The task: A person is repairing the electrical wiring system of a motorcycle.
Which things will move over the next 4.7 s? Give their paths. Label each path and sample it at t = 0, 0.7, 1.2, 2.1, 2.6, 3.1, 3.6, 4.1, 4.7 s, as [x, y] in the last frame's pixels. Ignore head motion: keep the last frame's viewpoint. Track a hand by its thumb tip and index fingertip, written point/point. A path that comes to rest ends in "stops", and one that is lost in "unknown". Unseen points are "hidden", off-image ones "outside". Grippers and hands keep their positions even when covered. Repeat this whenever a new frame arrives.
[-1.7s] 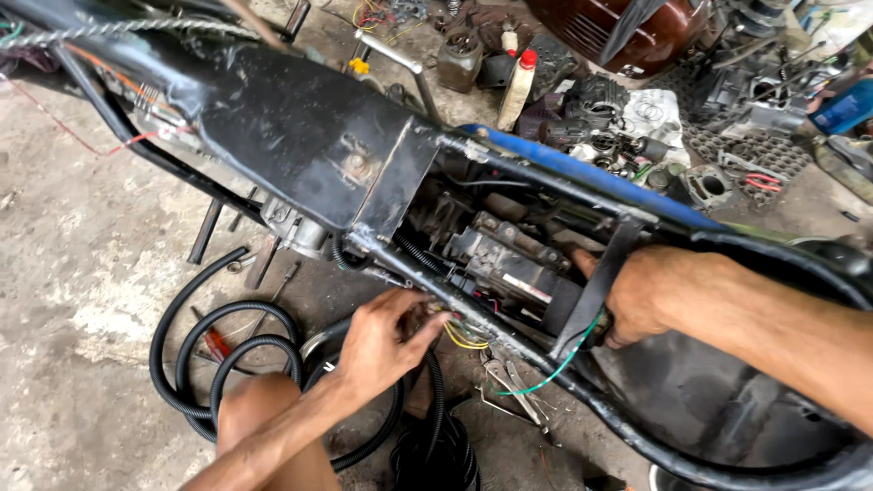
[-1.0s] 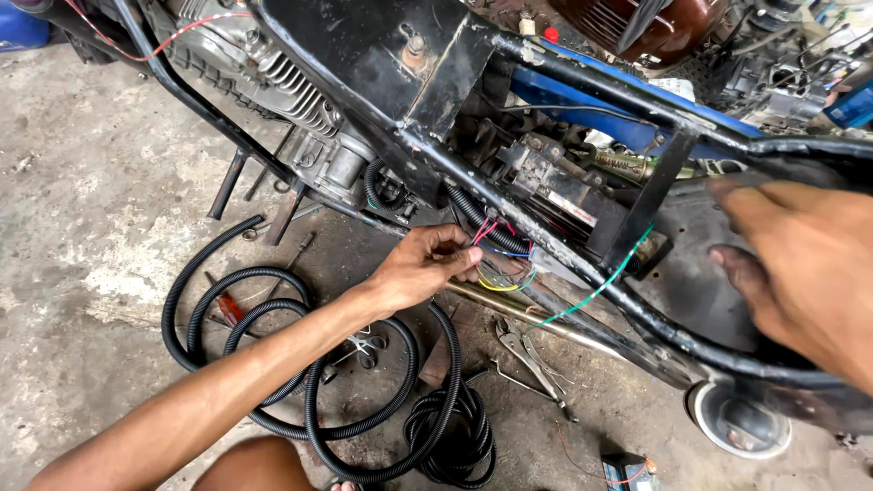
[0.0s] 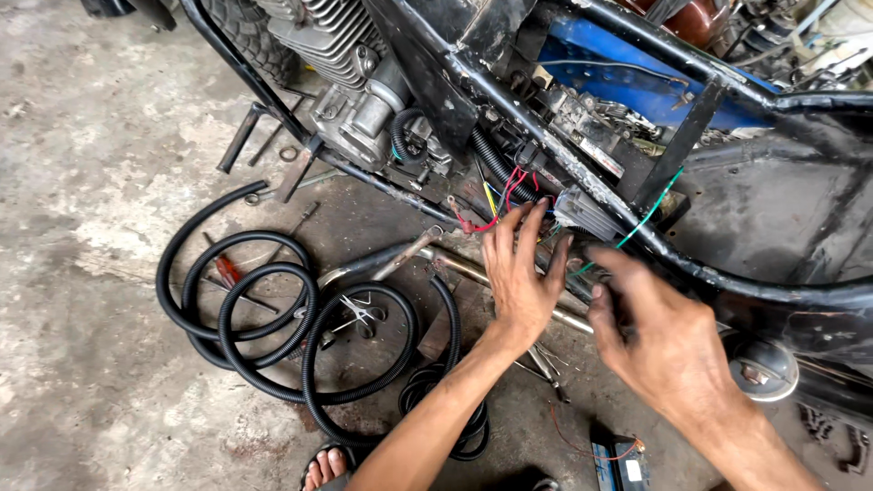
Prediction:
green wire: [641, 224] [641, 224] [641, 224] [631, 202] [631, 204] [620, 205] [621, 204] [600, 209] [600, 218]
left hand: [565, 238]/[542, 202] [563, 235]/[545, 222] [560, 232]/[542, 226] [541, 228]/[539, 215] [539, 223]/[538, 212] [544, 231]/[536, 209] [541, 226]/[538, 210] [552, 227]/[539, 204] [563, 225]/[548, 199]
right hand: [601, 294]/[599, 257] [570, 287]/[595, 240] [566, 264]/[585, 237] [549, 209]/[591, 170] [519, 206]/[587, 171] [532, 201]/[574, 164] [528, 201]/[576, 165] [540, 214]/[578, 166] [556, 223]/[632, 158]

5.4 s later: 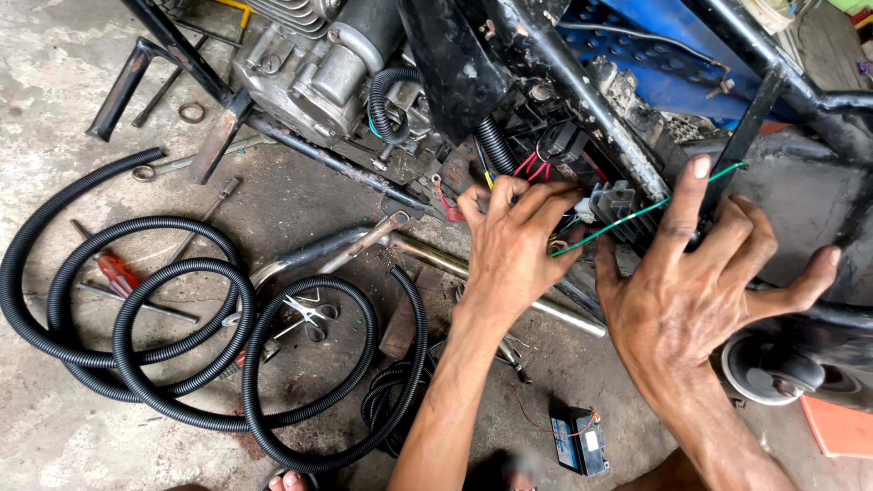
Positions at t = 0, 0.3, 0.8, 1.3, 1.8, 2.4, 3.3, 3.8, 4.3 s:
green wire: [647, 210] [651, 222] [673, 202] [678, 200] [672, 204] [664, 203] [734, 252] stops
red wire with ring terminal: [458, 213] [458, 213] [458, 213] [458, 213] [458, 213] [458, 213] [458, 213] [511, 227] [533, 230]
left hand: [584, 244]/[579, 196] [571, 251]/[586, 199] [637, 202]/[613, 230] [639, 214]/[616, 218] [638, 214]/[606, 236] [630, 213]/[618, 220] [562, 236]/[550, 189] [520, 216]/[521, 201] [536, 201]/[531, 216]
right hand: [611, 238]/[707, 161] [590, 206]/[710, 171] [629, 207]/[709, 180] [636, 210]/[713, 175] [629, 210]/[700, 179] [616, 215]/[695, 180] [609, 245]/[715, 185] [616, 304]/[591, 267] [577, 274]/[586, 215]

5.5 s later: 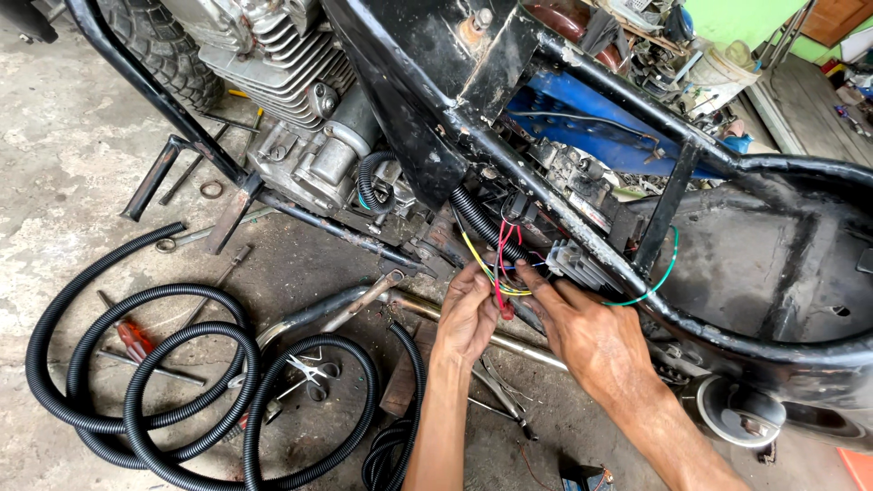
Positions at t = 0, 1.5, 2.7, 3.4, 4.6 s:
green wire: [660, 280] [660, 280] [660, 280] [660, 280] outside
red wire with ring terminal: [498, 280] [500, 269] [508, 263] [506, 257] hidden
left hand: [486, 276]/[500, 261] [492, 248]/[497, 243] [526, 254]/[503, 243] [511, 249]/[500, 235] outside
right hand: [535, 302]/[520, 263] [516, 340]/[517, 308] [570, 280]/[554, 282] [541, 343]/[548, 354] outside/[836, 194]

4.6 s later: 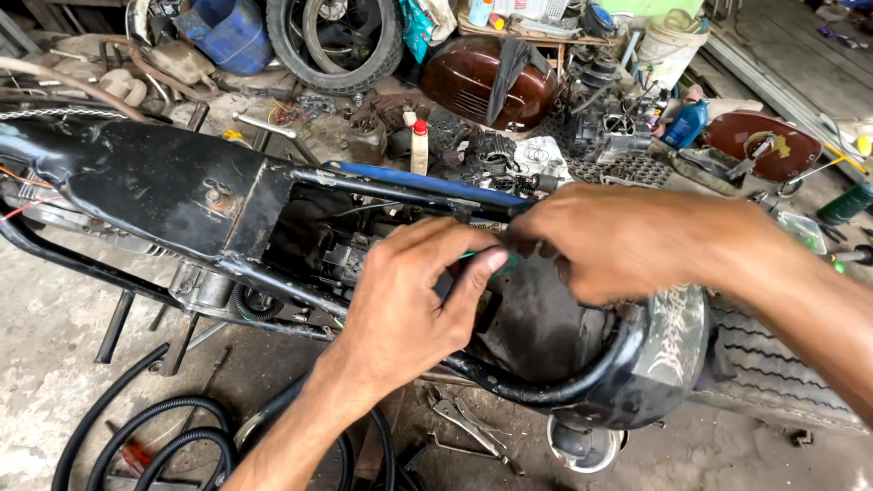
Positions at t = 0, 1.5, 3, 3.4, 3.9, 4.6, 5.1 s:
green wire: [475, 255] [436, 325] stops
left hand: [503, 260]/[495, 259] [478, 361]/[443, 352] [466, 339]/[458, 330] [457, 344]/[451, 345] [465, 358]/[451, 338] [308, 443]/[301, 452] [316, 459]/[302, 479]
right hand: [569, 278]/[522, 266] [479, 326]/[452, 272] [522, 268]/[507, 273] [504, 248]/[513, 253] [491, 246]/[508, 239] [378, 479]/[369, 469] [374, 458]/[376, 438]

